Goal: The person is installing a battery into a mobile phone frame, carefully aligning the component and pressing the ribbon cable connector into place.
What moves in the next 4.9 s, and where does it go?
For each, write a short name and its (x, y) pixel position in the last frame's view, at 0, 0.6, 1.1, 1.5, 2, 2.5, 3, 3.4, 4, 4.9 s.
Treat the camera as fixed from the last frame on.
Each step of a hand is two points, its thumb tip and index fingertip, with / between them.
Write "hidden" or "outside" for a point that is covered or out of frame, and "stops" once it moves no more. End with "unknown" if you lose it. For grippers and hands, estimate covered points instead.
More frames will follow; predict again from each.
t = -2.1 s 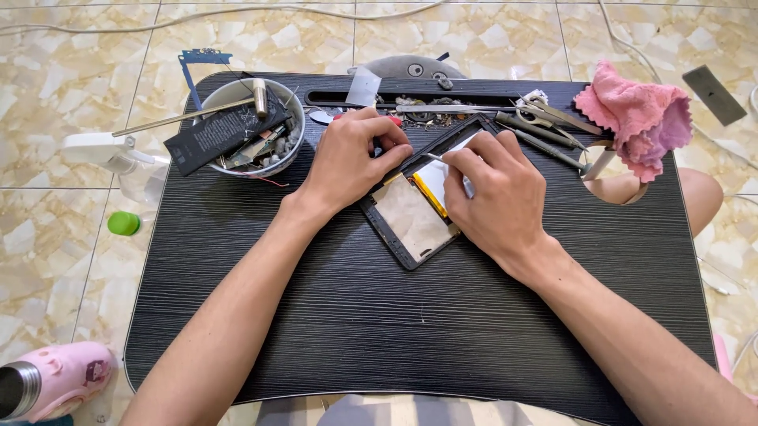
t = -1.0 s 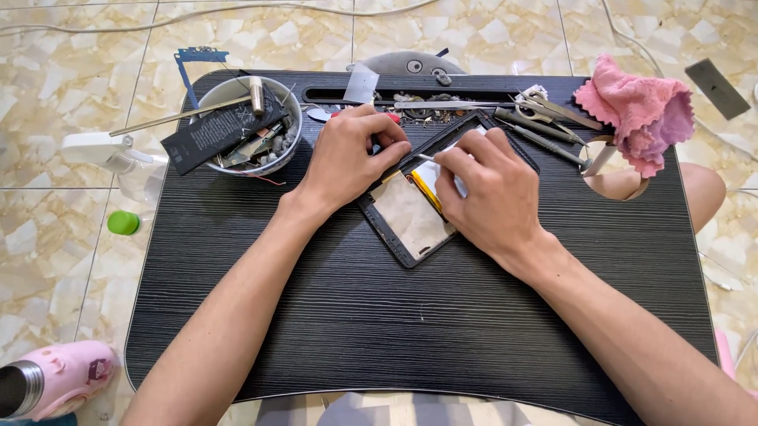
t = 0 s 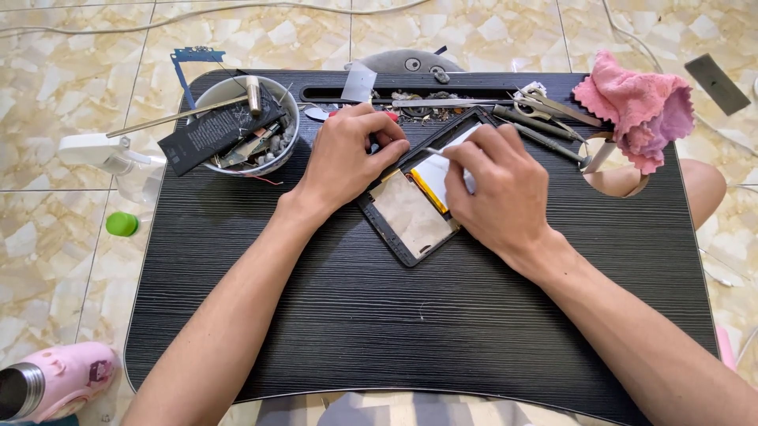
right hand: (459, 156)/(447, 158) (456, 157)/(447, 155) (447, 162)/(438, 162) (448, 162)/(438, 162) (455, 159)/(446, 156) (454, 160)/(445, 157) (448, 164)/(437, 163) (449, 162)/(440, 163) (446, 164)/(436, 165) (452, 158)/(444, 160)

